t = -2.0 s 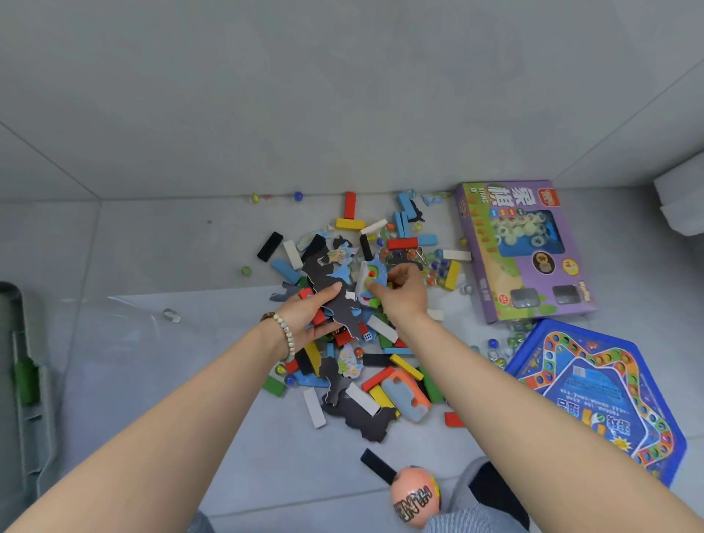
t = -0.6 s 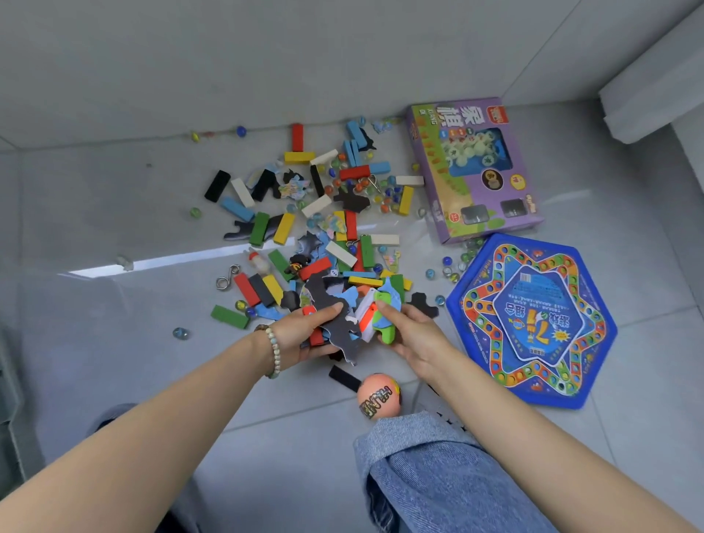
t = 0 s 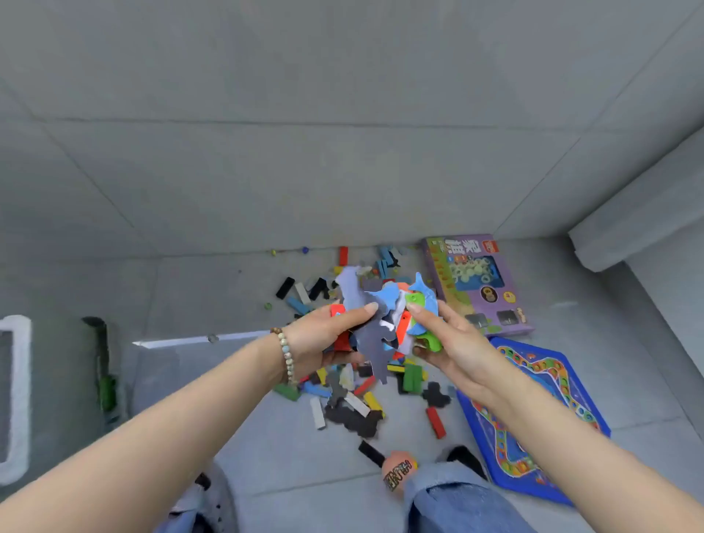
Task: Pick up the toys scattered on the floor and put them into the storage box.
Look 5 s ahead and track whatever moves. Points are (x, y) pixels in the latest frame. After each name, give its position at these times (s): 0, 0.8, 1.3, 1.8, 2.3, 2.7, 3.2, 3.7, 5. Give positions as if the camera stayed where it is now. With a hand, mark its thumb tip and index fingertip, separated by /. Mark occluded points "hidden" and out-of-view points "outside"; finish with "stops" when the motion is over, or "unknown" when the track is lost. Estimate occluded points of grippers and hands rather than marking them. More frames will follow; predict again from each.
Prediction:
bunch of flat puzzle pieces: (365, 321) outside outside hidden hidden hidden hidden hidden hidden
blue and orange plastic toy: (408, 320) outside outside outside hidden hidden hidden hidden hidden
handful of green, yellow and black blocks: hidden hidden hidden hidden hidden (373, 339) (375, 335) (360, 335) (358, 380)
left hand: (374, 307)/(380, 315) outside outside (163, 246)/(173, 248) (308, 342)/(294, 331) (323, 323)/(318, 318) (338, 328)/(337, 325) (344, 316)/(367, 319) (357, 346)/(379, 364)
right hand: (407, 308)/(400, 302) outside outside (355, 258)/(377, 238) (387, 352)/(399, 339) (362, 347)/(377, 331) (374, 342)/(379, 336) (375, 343)/(374, 329) (399, 372)/(411, 354)

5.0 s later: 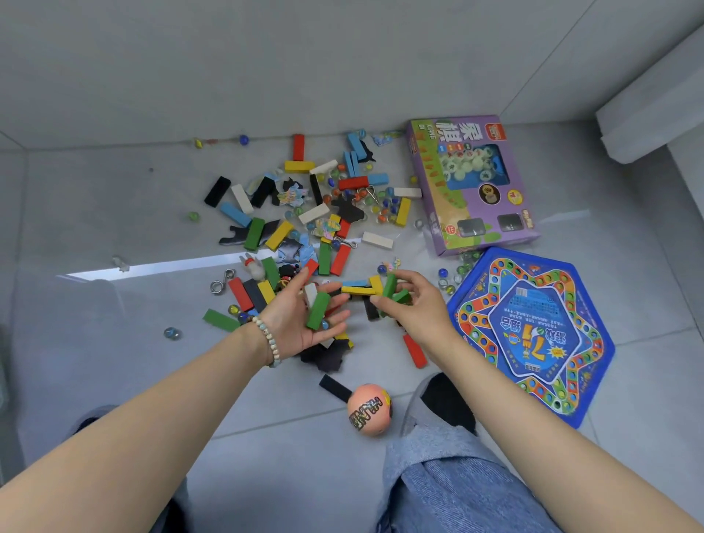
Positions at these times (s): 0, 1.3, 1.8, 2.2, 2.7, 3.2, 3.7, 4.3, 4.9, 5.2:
handful of green, yellow and black blocks: (316, 308) (304, 297) (291, 301) (296, 287) (264, 290) (243, 289) (249, 287) (234, 253) (314, 435) (339, 428)
bunch of blue, black and red blocks: hidden (338, 293) (338, 293) (337, 293) (337, 293) (337, 295) (335, 270) (411, 259) (426, 452) (408, 443)
left hand: (314, 265)/(343, 287) (297, 256)/(322, 274) (289, 261)/(312, 278) (292, 250)/(322, 271) (260, 251)/(289, 273) (237, 250)/(269, 266) (243, 249)/(272, 266) (245, 196)/(262, 225) (337, 402)/(332, 415) (361, 402)/(358, 402)
right hand: (370, 296)/(387, 272) (349, 272)/(356, 269) (361, 301)/(382, 282) (311, 286)/(320, 270) (327, 308)/(339, 281) (327, 303)/(338, 280) (329, 269)/(320, 261) (368, 228)/(379, 247) (402, 404)/(409, 434) (375, 396)/(389, 426)

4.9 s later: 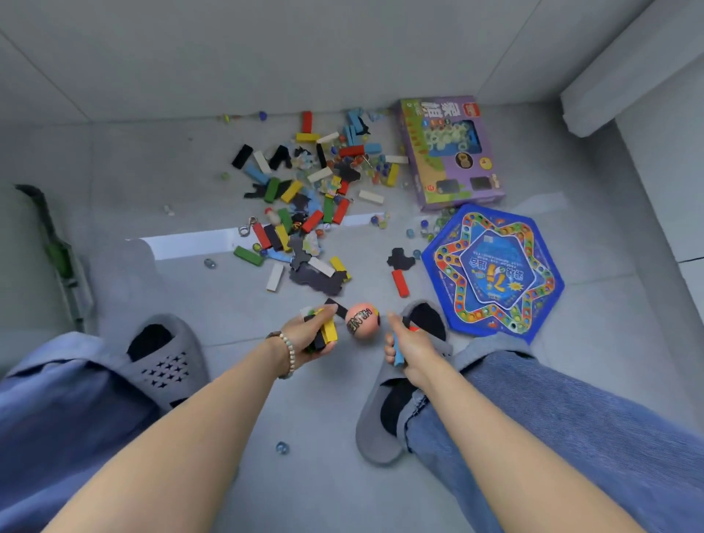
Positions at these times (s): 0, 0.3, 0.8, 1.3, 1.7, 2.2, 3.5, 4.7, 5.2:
pink ball with black lettering: (362, 320) (364, 320) (227, 85) outside outside hidden hidden hidden hidden
handful of green, yellow and black blocks: (320, 330) (339, 333) (153, 123) outside outside hidden hidden hidden hidden
bunch of blue, black and red blocks: (403, 341) (391, 339) (300, 140) outside outside hidden hidden hidden hidden
handful of cartoon cutouts and small figures: hidden hidden hidden hidden hidden hidden (298, 242) (242, 232) (247, 223)
left hand: (337, 307)/(333, 317) (356, 312)/(354, 317) (191, 64)/(208, 64) outside outside outside (295, 243)/(284, 244) (242, 209)/(256, 213) (240, 197)/(263, 203)
right hand: (387, 312)/(391, 330) (367, 309)/(377, 329) (227, 67)/(249, 99) outside outside outside (311, 241)/(308, 239) (287, 225)/(289, 209) (249, 214)/(250, 193)

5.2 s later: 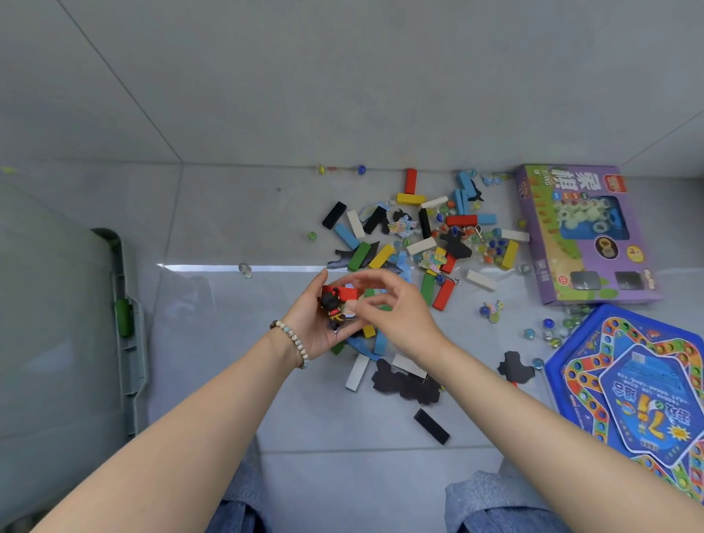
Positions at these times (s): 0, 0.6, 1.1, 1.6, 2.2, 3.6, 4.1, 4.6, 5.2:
handful of cartoon cutouts and small figures: (338, 304) (294, 310) (306, 314) (317, 307) (309, 309) (296, 314) (293, 314) stops
green block: hidden hidden (367, 300) (367, 300) (392, 311) (375, 318) (363, 301) stops
yellow and blue blocks: (372, 330) (372, 330) (372, 330) (372, 330) (372, 330) hidden (377, 327) (387, 292) (388, 306)
left hand: (333, 272)/(360, 283) (294, 279)/(306, 286) (309, 283)/(322, 289) (320, 273)/(337, 284) (314, 275)/(324, 287) (302, 279)/(312, 289) (298, 278)/(307, 288) stops
right hand: (348, 302)/(350, 275) (349, 288)/(357, 274) (350, 272)/(358, 270) (398, 298)/(401, 294) (387, 311)/(399, 309) (364, 318)/(371, 308) (371, 308)/(382, 298) (354, 293)/(373, 286) (361, 302)/(376, 287)

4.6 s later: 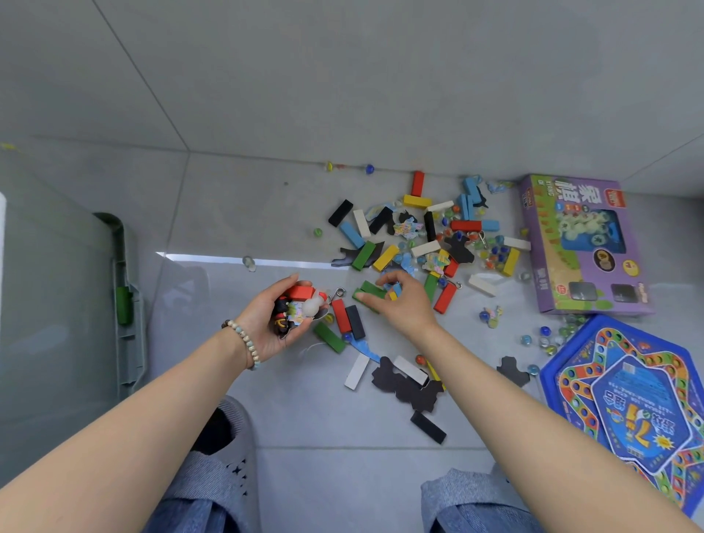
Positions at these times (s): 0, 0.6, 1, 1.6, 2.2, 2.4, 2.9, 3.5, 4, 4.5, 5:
handful of cartoon cutouts and small figures: (297, 309) (293, 309) (298, 306) hidden outside hidden hidden hidden hidden hidden hidden
green block: (366, 298) (365, 303) (370, 299) hidden outside hidden hidden hidden hidden hidden hidden
yellow and blue blocks: (394, 292) (395, 307) (401, 308) hidden outside hidden hidden hidden hidden hidden hidden
right hand: (358, 291)/(377, 286) (365, 301)/(380, 287) (371, 305)/(387, 295) unknown

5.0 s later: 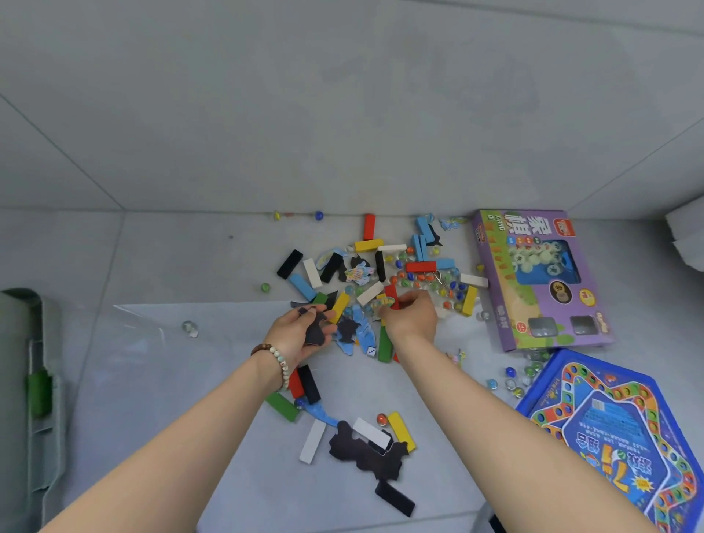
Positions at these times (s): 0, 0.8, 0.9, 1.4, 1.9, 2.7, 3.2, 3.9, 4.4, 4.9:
handful of puzzle pieces with a yellow block: (316, 327) (328, 333) (329, 339) (334, 361) (345, 365) (329, 362) (333, 364) (304, 351) (296, 353) (266, 353)
red block: (404, 347) (404, 347) (404, 347) (404, 347) (404, 339) (316, 353) (320, 356) (293, 338) (281, 336) (239, 330)
green block: (385, 344) (385, 344) (385, 344) (385, 344) (385, 344) (391, 342) (385, 333) (317, 330) (317, 339) (285, 337)
white block: (370, 293) (370, 293) (370, 293) (370, 293) (370, 293) (370, 293) (370, 293) (370, 292) (298, 331) (269, 328)
left hand: (312, 310)/(325, 310) (324, 306)/(341, 308) (325, 311)/(341, 313) (334, 329)/(350, 335) (340, 328)/(363, 340) (324, 323)/(341, 332) (326, 325)/(346, 337) (307, 309)/(328, 322) (292, 301)/(320, 317) (272, 311)/(289, 320)
right hand: (382, 304)/(399, 299) (401, 320)/(406, 317) (409, 335)/(416, 331) (392, 360)/(407, 325) (394, 355)/(408, 322) (379, 355)/(387, 323) (386, 319)/(392, 313) (354, 295)/(379, 282) (305, 309)/(312, 307) (323, 318)/(346, 294)

